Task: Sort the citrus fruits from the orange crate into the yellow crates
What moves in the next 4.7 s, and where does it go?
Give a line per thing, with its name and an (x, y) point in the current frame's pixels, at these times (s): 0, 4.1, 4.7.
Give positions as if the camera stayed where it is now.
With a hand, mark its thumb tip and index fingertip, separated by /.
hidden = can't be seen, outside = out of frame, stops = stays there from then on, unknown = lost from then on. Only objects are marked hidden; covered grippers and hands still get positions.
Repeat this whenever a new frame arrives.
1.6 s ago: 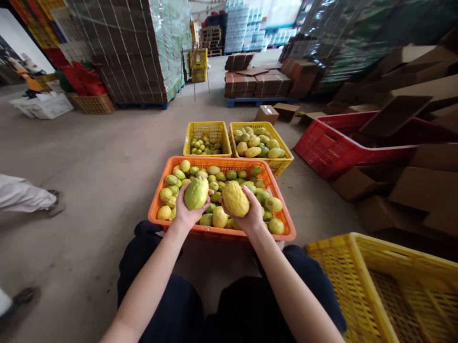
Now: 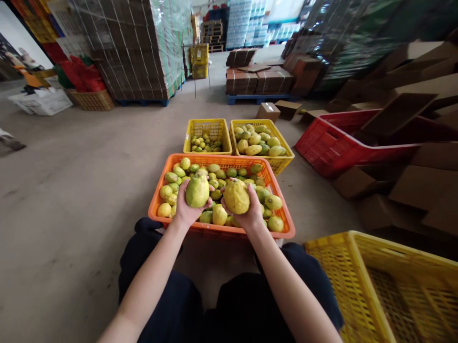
left hand: (189, 176)/(205, 176) (187, 211)/(191, 203) (182, 210)/(183, 207)
right hand: (244, 182)/(231, 181) (267, 154)/(269, 147) (256, 175)/(257, 167)

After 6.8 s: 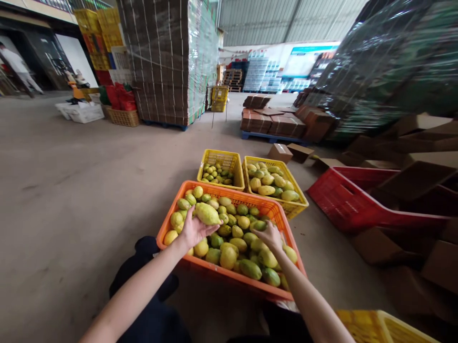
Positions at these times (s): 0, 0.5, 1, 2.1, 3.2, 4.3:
long pale green citrus: (208, 214) (216, 224) (232, 247) (218, 245) (240, 249) (244, 244)
dark green citrus: (258, 227) (279, 266) (288, 281) (236, 241) (230, 255) (216, 233)
left hand: (197, 202)/(211, 209) (211, 208)/(221, 211) (228, 222)/(234, 238) (216, 226)/(218, 228) (219, 225)/(220, 229) (204, 212)/(211, 213)
right hand: (251, 225)/(258, 219) (267, 241)/(261, 226) (264, 237)/(252, 239) (205, 255)/(213, 229) (224, 252)/(236, 238) (246, 237)/(243, 233)

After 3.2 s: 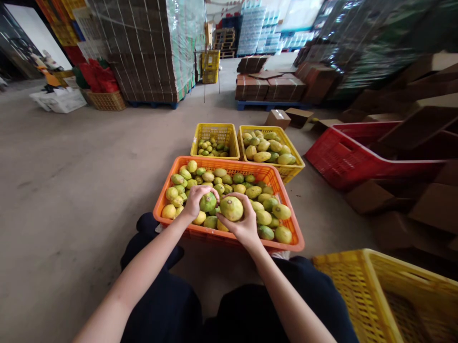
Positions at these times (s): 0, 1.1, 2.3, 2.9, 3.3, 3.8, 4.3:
long pale green citrus: (231, 208) (237, 203) (236, 206) (241, 212) (241, 212) (238, 206) (238, 206)
dark green citrus: (208, 201) (202, 191) (210, 195) (209, 197) (208, 199) (208, 197) (210, 195)
left hand: (210, 189)/(211, 192) (196, 180)/(204, 181) (203, 184)/(213, 181) (205, 181)/(213, 185) (208, 185)/(212, 189) stops
right hand: (216, 213)/(228, 199) (237, 196)/(236, 194) (242, 195)/(237, 192) (243, 195)/(233, 196) (243, 197)/(235, 199) stops

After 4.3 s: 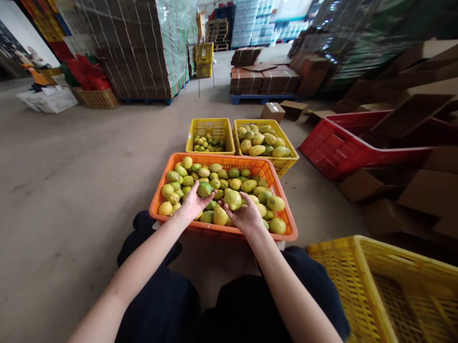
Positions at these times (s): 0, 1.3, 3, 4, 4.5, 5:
long pale green citrus: (233, 199) (236, 191) (284, 192) (278, 209) (258, 175) (274, 134)
dark green citrus: (205, 190) (211, 189) (208, 136) hidden hidden hidden
left hand: (199, 181)/(209, 182) (222, 198)/(210, 184) (196, 139)/(198, 143) (201, 195)/(202, 199) unknown
right hand: (237, 193)/(228, 190) (224, 197)/(240, 185) (296, 181)/(286, 172) (277, 202)/(275, 201) (256, 171)/(259, 170) (271, 132)/(271, 131)

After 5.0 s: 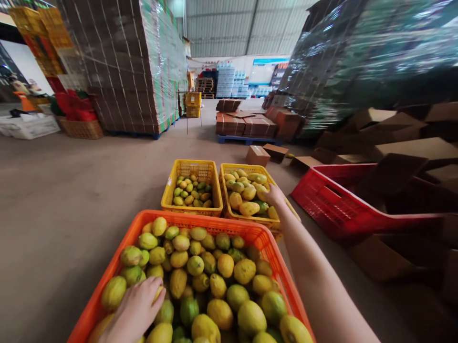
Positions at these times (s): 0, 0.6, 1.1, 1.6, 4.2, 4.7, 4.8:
large oblong yellow citrus: outside outside outside (176, 318) outside outside outside
right hand: (258, 188)/(258, 187) (255, 299)/(251, 289) outside/(189, 331) (176, 322)/(183, 312) outside/(186, 336) outside outside

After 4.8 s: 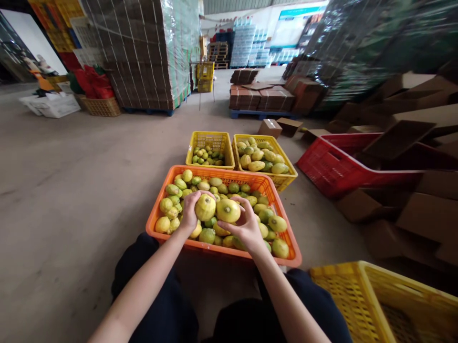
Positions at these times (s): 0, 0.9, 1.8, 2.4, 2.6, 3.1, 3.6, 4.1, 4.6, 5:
large oblong yellow citrus: (205, 207) (205, 200) (205, 204) (203, 205) (204, 205) (204, 203) (205, 195) (210, 199) (209, 203) (204, 207)
smooth oval yellow citrus: (228, 211) (235, 208) (232, 213) (231, 215) (231, 215) (230, 213) (233, 206) stops
left hand: (199, 191)/(211, 202) (200, 187)/(210, 189) (200, 194)/(213, 198) (197, 198)/(211, 201) (197, 197)/(210, 201) (195, 194)/(207, 197) (211, 195)/(200, 182) (224, 209)/(210, 189) (210, 193)/(210, 193) (197, 188)/(209, 194)
right hand: (217, 224)/(232, 202) (239, 197)/(226, 209) (236, 204)/(228, 207) (235, 207)/(226, 208) (236, 208)/(226, 208) (234, 206)/(231, 207) (227, 209)/(241, 199) (225, 211)/(242, 197) (236, 206)/(241, 201) (236, 202)/(232, 199)

